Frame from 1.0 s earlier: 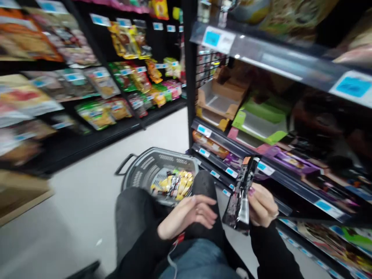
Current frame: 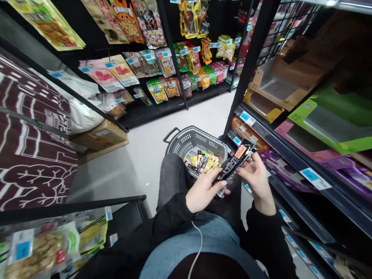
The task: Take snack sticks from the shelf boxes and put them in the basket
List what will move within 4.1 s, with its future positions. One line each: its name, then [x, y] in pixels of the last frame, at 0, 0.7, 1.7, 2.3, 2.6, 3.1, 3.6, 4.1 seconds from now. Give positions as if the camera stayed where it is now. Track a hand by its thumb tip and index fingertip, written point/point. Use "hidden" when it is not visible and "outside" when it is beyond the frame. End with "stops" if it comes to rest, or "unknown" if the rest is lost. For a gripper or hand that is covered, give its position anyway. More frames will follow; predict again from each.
black snack stick with orange label: [232, 166] [235, 168] [227, 166] [223, 170] [220, 174] [220, 185] [231, 177] [224, 180]
left hand: [229, 182]/[230, 176] [230, 180]/[225, 177] [228, 172]/[225, 166] [229, 175]/[228, 167] [222, 168]/[223, 168] [230, 181]/[226, 173] [222, 200]/[220, 196] [213, 190]/[220, 198]
right hand: [237, 169]/[242, 152] [242, 161]/[249, 153] [243, 162]/[243, 154] [234, 170]/[232, 169] [232, 172]/[232, 160] [228, 166]/[228, 164] [248, 152]/[247, 154] [248, 157]/[237, 155]

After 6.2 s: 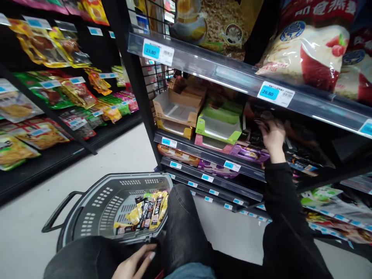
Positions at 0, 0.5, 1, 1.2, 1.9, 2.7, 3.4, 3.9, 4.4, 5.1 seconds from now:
black snack stick with orange label: hidden [175, 224] [157, 223] [158, 223] [166, 225] [165, 235] [164, 242] [159, 236] [171, 241] [161, 251]
right hand: [259, 127]/[260, 125] [178, 246]/[172, 261] [167, 212]/[171, 183] [164, 214]/[175, 178] [179, 200]/[183, 191] [184, 210]/[181, 208] [177, 204]/[181, 191] [156, 230]/[165, 208] [184, 182]/[185, 192] [171, 196]/[173, 193]

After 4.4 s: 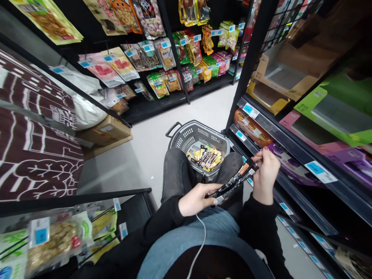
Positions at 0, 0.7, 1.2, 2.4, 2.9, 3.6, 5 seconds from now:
black snack stick with orange label: [234, 182] [228, 183] [224, 176] [223, 170] [227, 166] [220, 161] hidden
left hand: [223, 203]/[231, 191] [210, 205]/[228, 188] [221, 189]/[219, 180] [230, 186]/[230, 176] [215, 186]/[226, 189] [210, 173]/[209, 169] unknown
right hand: [262, 147]/[257, 156] [245, 152]/[245, 150] [239, 157]/[237, 149] [231, 152]/[227, 148] [242, 145]/[243, 142] [233, 144]/[231, 139] outside

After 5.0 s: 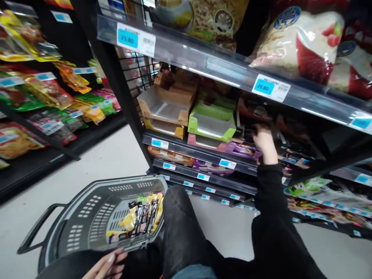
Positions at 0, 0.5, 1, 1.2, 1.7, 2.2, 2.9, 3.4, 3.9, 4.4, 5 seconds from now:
black snack stick with orange label: hidden hidden hidden [241, 146] [156, 229] [157, 230] [165, 222] [160, 239] [157, 243] [157, 247] [158, 254]
right hand: [252, 133]/[250, 127] [247, 134]/[245, 128] [263, 121]/[261, 120] [242, 152]/[240, 152] [175, 227]/[159, 246] [166, 205]/[166, 182] [181, 200]/[182, 188] [179, 217]/[180, 215] [174, 229]/[172, 225] [172, 222]/[175, 226] [166, 237]/[171, 242]

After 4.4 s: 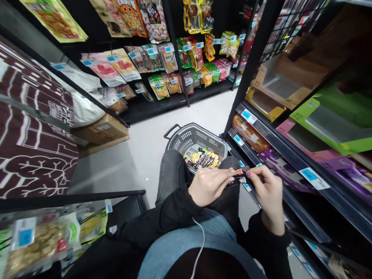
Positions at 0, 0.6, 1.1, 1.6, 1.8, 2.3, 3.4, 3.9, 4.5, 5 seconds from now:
black snack stick with orange label: [232, 177] [233, 181] [226, 180] [231, 179] [233, 179] [228, 190] [205, 159] hidden hidden hidden
left hand: [232, 179]/[236, 174] [239, 180]/[240, 179] [237, 178]/[227, 180] [226, 197]/[226, 192] [224, 205]/[230, 193] [213, 204]/[231, 199] [202, 196]/[205, 193] [205, 185]/[207, 183] [210, 186]/[213, 184] [228, 169]/[238, 178]
right hand: [248, 171]/[247, 176] [243, 176]/[243, 182] [235, 169]/[233, 164] [247, 155]/[246, 160] [251, 152]/[250, 156] [259, 160]/[249, 160] [219, 148]/[217, 144] [362, 150]/[355, 144] outside [285, 188]/[272, 188]

